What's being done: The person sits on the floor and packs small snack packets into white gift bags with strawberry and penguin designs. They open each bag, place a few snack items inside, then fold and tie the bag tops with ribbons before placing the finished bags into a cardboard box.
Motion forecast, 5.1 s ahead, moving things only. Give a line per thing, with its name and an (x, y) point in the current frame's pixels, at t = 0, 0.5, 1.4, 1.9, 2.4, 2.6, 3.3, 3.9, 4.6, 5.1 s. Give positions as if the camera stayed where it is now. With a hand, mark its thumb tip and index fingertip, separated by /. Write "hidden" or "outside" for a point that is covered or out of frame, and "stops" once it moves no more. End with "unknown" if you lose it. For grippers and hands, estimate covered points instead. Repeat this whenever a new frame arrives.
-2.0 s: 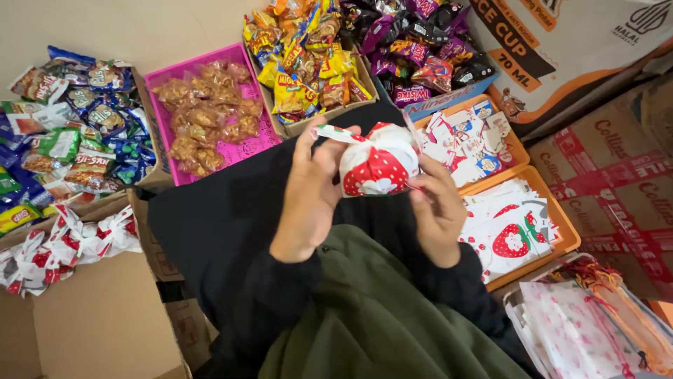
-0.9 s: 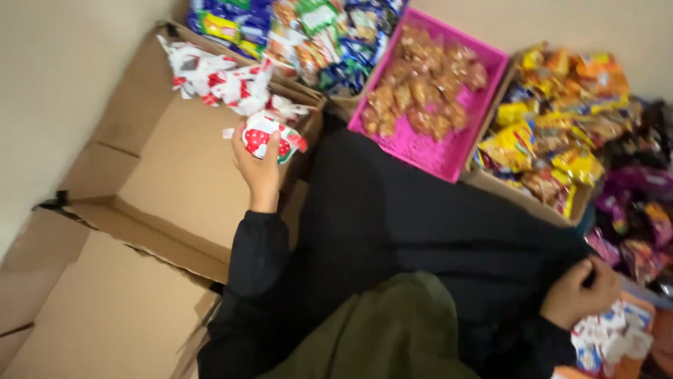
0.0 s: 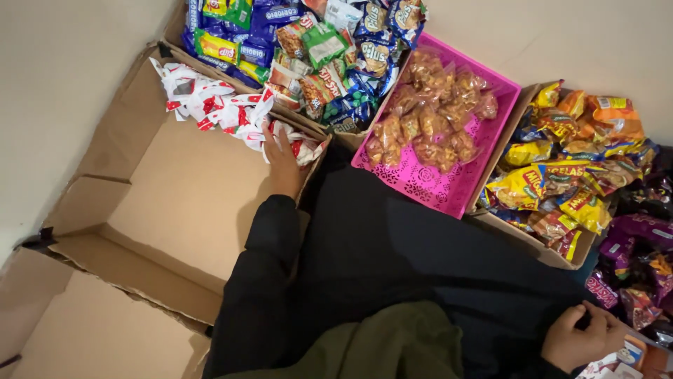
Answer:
white strawberry gift bag: (304, 153) (288, 149) stops
white strawberry gift bag: outside outside outside outside outside outside (539, 346) (529, 300) (458, 267) (423, 230)
left hand: (294, 159)/(279, 129) (297, 167)/(301, 156) unknown
right hand: (585, 311)/(588, 303) (581, 315)/(588, 309) outside outside outside outside (557, 337)/(557, 350) (558, 305)/(551, 316) (495, 254)/(504, 252) (461, 202)/(460, 205)

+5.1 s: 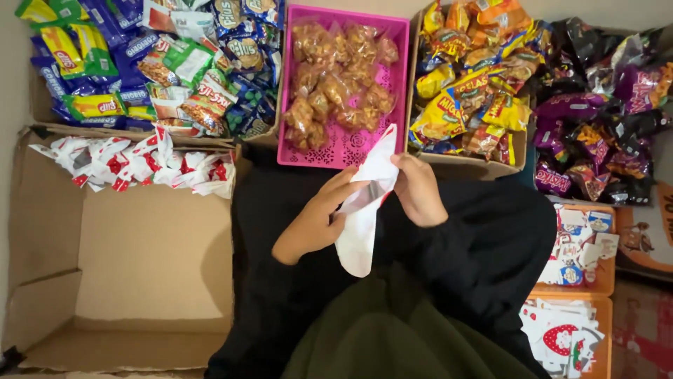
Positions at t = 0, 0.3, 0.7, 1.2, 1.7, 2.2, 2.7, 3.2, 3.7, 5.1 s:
white strawberry gift bag: (365, 200) (343, 168) (312, 141) (342, 128) (392, 123) (419, 139) (420, 148) (396, 174) (338, 151) (349, 162)
clear packet of brown snacks: (355, 118) (366, 118) (377, 118) (406, 131) (429, 148) (423, 159) (418, 170) (391, 185) hidden hidden
left hand: (342, 216)/(365, 184) (326, 196)/(333, 154) (304, 173)/(297, 130) (333, 163)/(329, 115) (398, 179)/(412, 121) (395, 186)/(431, 138) (389, 181)/(423, 127) (376, 190)/(400, 143) (307, 163)/(331, 142) (349, 181)/(339, 157)
right hand: (390, 160)/(389, 162) (376, 128)/(375, 127) (361, 141)/(372, 114) (420, 140)/(415, 130) (412, 158)/(445, 152) (416, 179)/(412, 174) (430, 192)/(415, 175) (426, 150)/(418, 128) (358, 123)/(358, 120) (350, 148)/(353, 152)

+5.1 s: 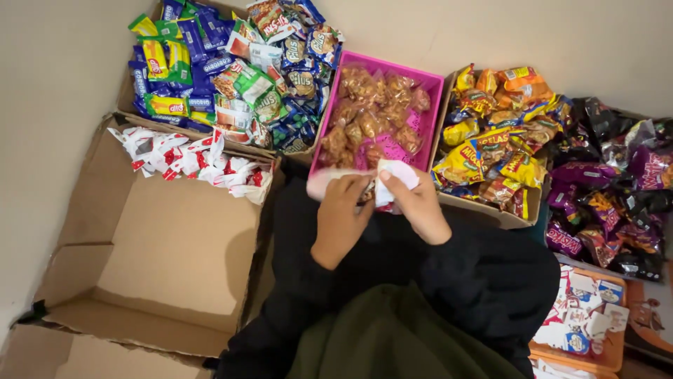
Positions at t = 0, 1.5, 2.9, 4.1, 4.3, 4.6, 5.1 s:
white strawberry gift bag: (379, 185) (325, 162) (376, 173) (523, 354) (534, 356) (537, 363) outside
white and orange snack packet: (366, 193) (319, 166) (369, 170) hidden hidden hidden (539, 378)
blue wafer packet: hidden hidden (317, 190) (521, 350) (532, 362) (536, 375) outside
left hand: (375, 202)/(371, 180) (308, 183)/(300, 174) (297, 199)/(291, 182) (513, 354)/(535, 344) outside/(545, 363) outside outside/(486, 314)
right hand: (382, 173)/(383, 177) (358, 137)/(349, 132) (400, 150)/(397, 144) (558, 346)/(553, 340) (577, 370)/(572, 359) outside outside

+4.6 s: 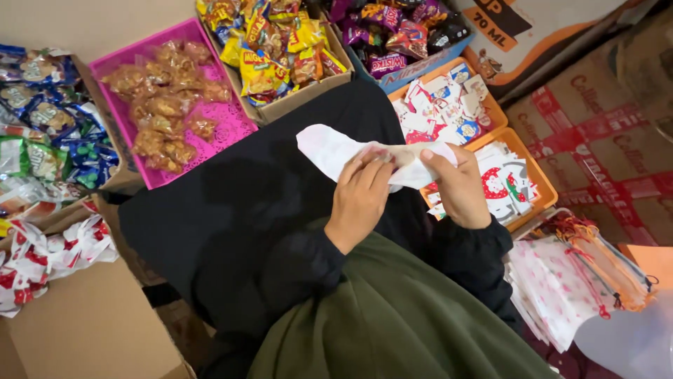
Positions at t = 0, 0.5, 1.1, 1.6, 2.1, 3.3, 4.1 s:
white strawberry gift bag: (381, 163) (395, 169) (396, 152) (411, 166) (390, 164) (386, 182) (378, 189)
white and orange snack packet: hidden (385, 171) (393, 157) hidden hidden hidden hidden
blue wafer packet: (379, 171) (397, 182) (410, 157) hidden hidden hidden hidden
left hand: (393, 175)/(393, 164) (384, 205)/(298, 159) (402, 177)/(380, 155) (403, 185)/(396, 146) (402, 154)/(393, 138) (378, 148)/(383, 160) (383, 153)/(371, 177)
right hand: (424, 155)/(419, 155) (438, 156)/(440, 168) (411, 188)/(435, 147) (429, 161)/(418, 157) (400, 160)/(409, 128) (430, 137)/(430, 137) (472, 131)/(480, 118)

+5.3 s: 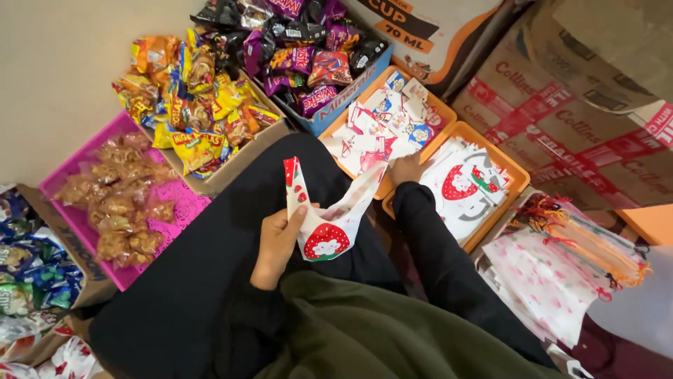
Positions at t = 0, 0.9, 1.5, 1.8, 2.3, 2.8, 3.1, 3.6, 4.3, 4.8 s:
white strawberry gift bag: (328, 234) (319, 221) (317, 229) (319, 229) (317, 226) (336, 220) (336, 217) (320, 230) (319, 216) (325, 215)
printed paper gift tag: hidden (412, 149) (392, 174) (381, 175) (357, 187) hidden hidden hidden (357, 166) (334, 166)
left hand: (311, 200)/(310, 226) (293, 190)/(306, 212) (300, 193)/(308, 221) (305, 194)/(307, 225) (302, 191)/(306, 211) (358, 206)/(354, 189) (349, 214)/(344, 195) (309, 227)/(300, 197) (299, 186)/(305, 200) (301, 187)/(318, 191)
right hand: (397, 167)/(398, 164) (427, 151)/(429, 133) (406, 164)/(394, 146) (405, 166)/(381, 157) (377, 178)/(370, 166) (351, 196)/(350, 185) (355, 196)/(355, 186) (363, 183)/(364, 170) (347, 187)/(351, 180) (356, 177)/(355, 172)

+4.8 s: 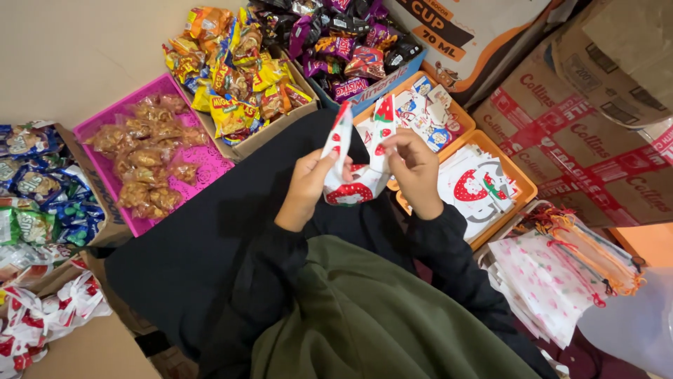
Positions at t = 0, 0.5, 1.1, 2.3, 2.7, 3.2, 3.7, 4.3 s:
white strawberry gift bag: (354, 181) (375, 184) (370, 178) (350, 154) (362, 168) (313, 168) (215, 181) (85, 363)
printed paper gift tag: (370, 137) hidden hidden (390, 125) (379, 114) (335, 133) (215, 151) hidden
left hand: (337, 152)/(351, 159) (383, 177)/(379, 179) (366, 159)/(378, 141) (291, 135)/(301, 139) (304, 137)/(303, 123) (304, 160)/(282, 133) (227, 185)/(180, 175) (74, 369)/outside
right hand: (388, 149)/(388, 145) (397, 141)/(389, 126) (383, 169)/(379, 158) (428, 170)/(419, 160) (386, 174)/(397, 166) (362, 162)/(365, 166) (320, 141)/(320, 134) (326, 134)/(326, 126)

